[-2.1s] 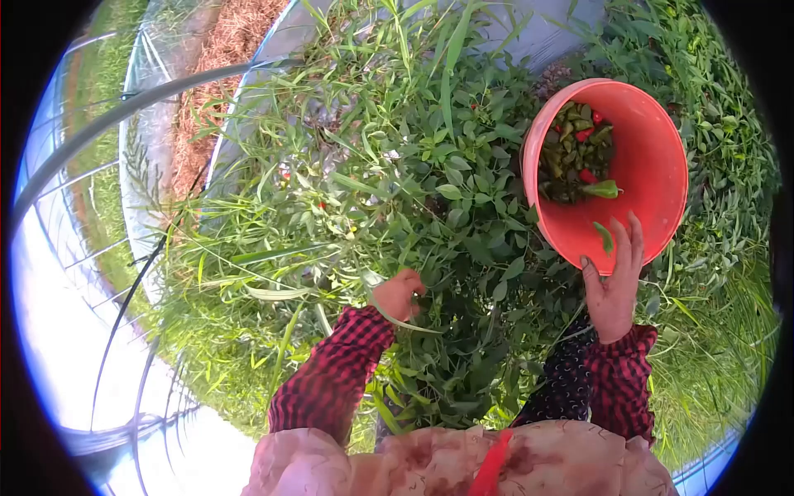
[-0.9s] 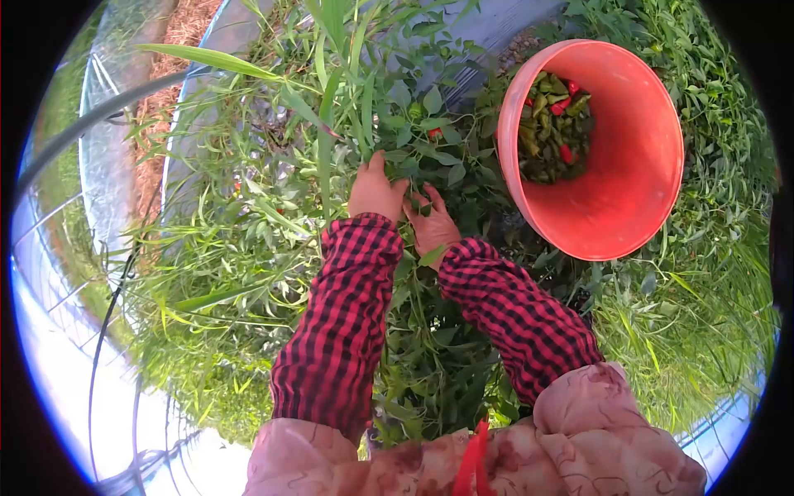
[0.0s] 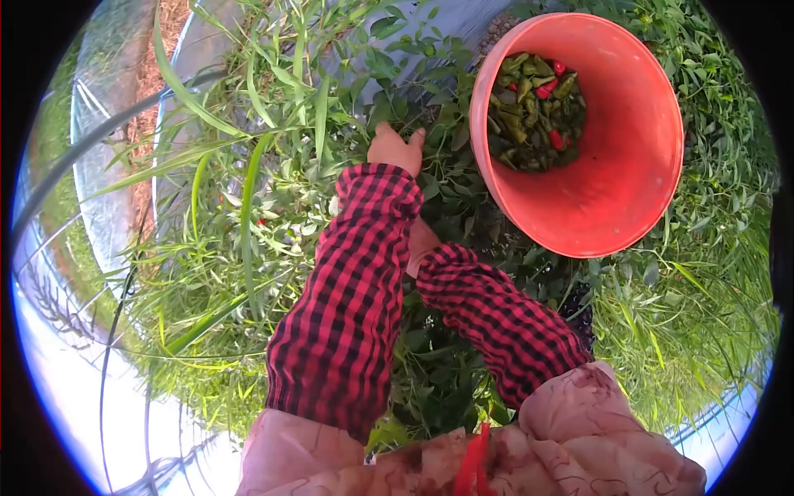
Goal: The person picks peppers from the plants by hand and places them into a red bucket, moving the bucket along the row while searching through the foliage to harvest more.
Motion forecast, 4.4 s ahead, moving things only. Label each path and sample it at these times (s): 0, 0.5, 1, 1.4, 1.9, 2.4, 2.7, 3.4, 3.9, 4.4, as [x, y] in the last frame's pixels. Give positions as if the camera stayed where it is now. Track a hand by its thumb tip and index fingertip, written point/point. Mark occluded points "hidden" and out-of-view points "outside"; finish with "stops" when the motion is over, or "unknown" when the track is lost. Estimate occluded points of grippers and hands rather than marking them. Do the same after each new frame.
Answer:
green peppers with leafy sprig: hidden hidden hidden hidden hidden hidden hidden hidden [378, 174] [384, 195]
left hand: [403, 134]/[394, 124] [389, 202]/[392, 188] [375, 200]/[368, 188] [380, 214]/[380, 199] [378, 226]/[382, 207] [352, 213]/[351, 198] [319, 194]/[318, 186] [383, 184]/[359, 114] [374, 217]/[363, 167] [388, 197]/[372, 184]
right hand: [391, 234]/[381, 211] [406, 291]/[392, 264] [428, 166]/[432, 150] [386, 253]/[385, 240] [408, 112]/[408, 100] [396, 192]/[389, 176] [398, 206]/[385, 181] [396, 220]/[380, 191] [399, 223]/[385, 200] [398, 230]/[387, 213]

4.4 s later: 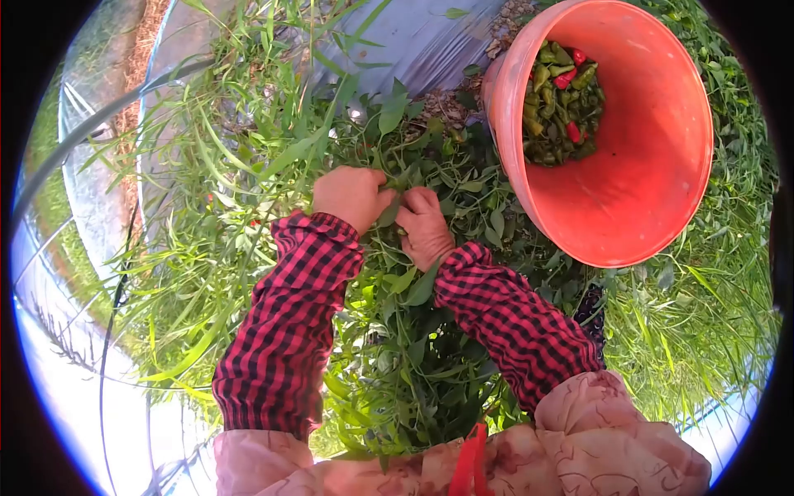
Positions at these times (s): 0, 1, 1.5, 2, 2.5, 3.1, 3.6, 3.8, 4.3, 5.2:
green peppers with leafy sprig: [390, 193] [362, 207] [336, 251] [485, 144] [568, 93] [568, 93] [568, 93] hidden hidden hidden
small green pepper: hidden hidden hidden hidden hidden hidden [389, 244] [389, 244] [402, 235] [448, 203]
left hand: [395, 196]/[376, 181] [373, 214]/[361, 199] [255, 254]/[303, 206] [492, 294]/[481, 289] [346, 215]/[334, 216] [327, 240]/[322, 228] [388, 289]/[371, 275] [393, 246]/[355, 223] [380, 99]/[372, 49] [416, 228]/[409, 216]
right hand: [406, 232]/[394, 213] [397, 233]/[384, 209] [385, 242]/[382, 218] [408, 234]/[390, 214] [419, 241]/[406, 229] [427, 217]/[420, 200] [426, 225]/[418, 210] [424, 217]/[419, 202] [407, 246]/[396, 228] [434, 205]/[435, 198]

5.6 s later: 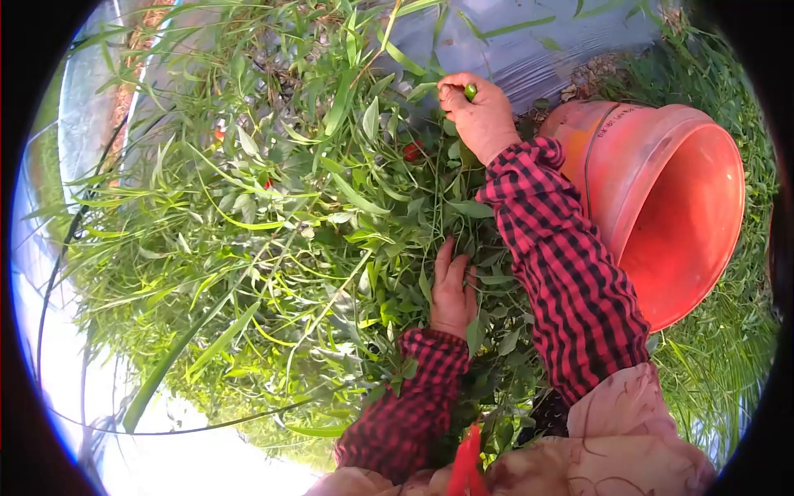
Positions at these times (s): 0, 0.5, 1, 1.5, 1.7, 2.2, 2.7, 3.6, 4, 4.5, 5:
small green pepper: [470, 92] hidden hidden hidden hidden [744, 247] hidden hidden hidden hidden hidden
long red pepper: [412, 151] hidden hidden hidden hidden [710, 210] hidden hidden hidden [624, 201] [624, 201]
left hand: [470, 268]/[467, 255] [482, 272]/[479, 256] [492, 277]/[489, 261] [500, 273]/[499, 260] [500, 273]/[498, 262] [502, 261]/[481, 234] [514, 273]/[506, 256] [480, 243]/[474, 251] [487, 249]/[473, 250] [515, 301]/[542, 255] [512, 303]/[510, 292]
right hand: [439, 88]/[438, 85] [391, 138]/[389, 122] [408, 140]/[404, 128] [441, 143]/[439, 134] [452, 175]/[449, 168] [684, 260]/[677, 195] [519, 314]/[521, 275] [519, 321]/[521, 301] [538, 219]/[534, 217] [518, 306]/[524, 294] [528, 319]/[535, 305]

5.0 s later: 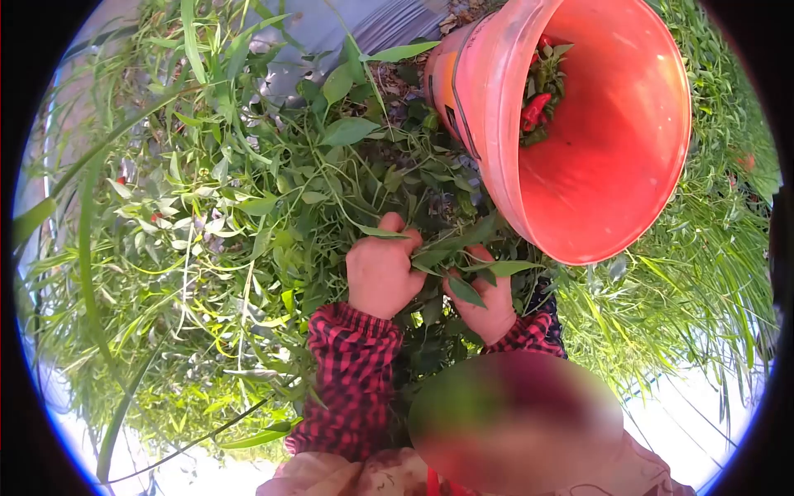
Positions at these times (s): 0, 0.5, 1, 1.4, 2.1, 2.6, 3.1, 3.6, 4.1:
handful of green peppers: hidden [509, 307] [477, 257] [544, 376] [558, 324] hidden hidden hidden hidden
left hand: [420, 261]/[412, 249] [404, 277]/[402, 259] [401, 278]/[405, 268] [407, 286]/[401, 266] [410, 268]/[398, 265] [396, 282]/[383, 276] [394, 283]/[383, 277] [398, 303]/[395, 268] [391, 297]/[396, 271]
right hand: [446, 275]/[448, 256] [503, 326]/[501, 273] [462, 274]/[462, 265] [513, 401]/[518, 394] [508, 304]/[509, 287] [385, 165]/[388, 123] [384, 140]/[390, 121] [417, 285]/[406, 267] [449, 304]/[437, 291]

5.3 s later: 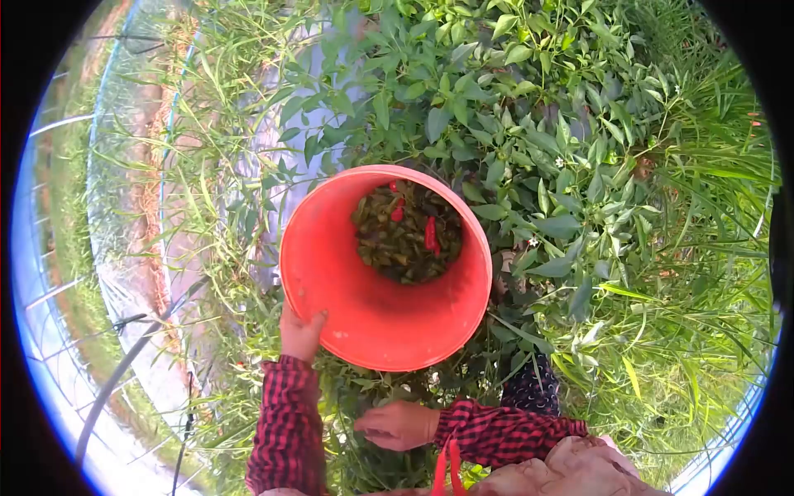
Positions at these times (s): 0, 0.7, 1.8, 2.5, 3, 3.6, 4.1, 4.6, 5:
red plastic bucket: [386, 267] [355, 177] [291, 107] [294, 106] [289, 111] [284, 111] [288, 118] [280, 116] [280, 118]
small green pepper: hidden hidden hidden hidden hidden hidden [628, 265] [597, 252] [585, 257]
left hand: [320, 312]/[297, 287] [249, 248]/[259, 218] [251, 171]/[254, 173] [363, 146]/[341, 139] [360, 153]/[342, 149] [358, 151]/[341, 149] [362, 156]/[334, 159] [368, 156]/[345, 157] [519, 179]/[515, 131]
right hand: [374, 439]/[359, 429] [375, 414]/[365, 394] [381, 410]/[372, 389] [398, 380]/[398, 361] [540, 199]/[545, 123] [607, 260]/[615, 234] [618, 267]/[626, 249] [590, 255]/[599, 241] [573, 263]/[582, 246]

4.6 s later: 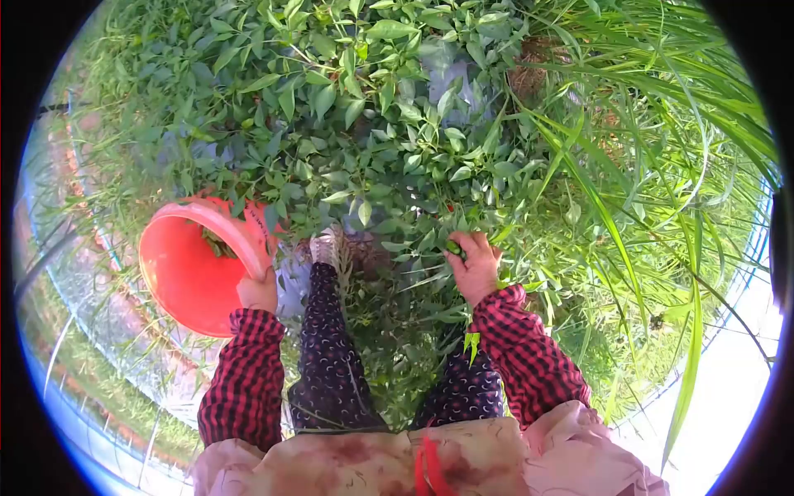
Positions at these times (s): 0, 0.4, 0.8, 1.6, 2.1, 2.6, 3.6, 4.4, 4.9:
small red pepper: [448, 206] [448, 206] [448, 206] [448, 206] [448, 206] [448, 206] [478, 189] [494, 217] [500, 222]
left hand: [272, 267]/[261, 271] [344, 277]/[323, 254] [445, 256]/[441, 235] [398, 274]/[401, 263] [411, 267]/[409, 264] [414, 275]/[410, 264] [421, 276]/[425, 253] [426, 284]/[437, 257] [422, 286]/[435, 259]
right hand: [448, 254]/[453, 238] [436, 266]/[439, 250] [445, 296]/[437, 281] [458, 228]/[453, 211] [455, 229]/[454, 225] [490, 205]/[482, 204] [484, 179]/[485, 179] [485, 203]/[487, 205] [496, 221]/[496, 225]

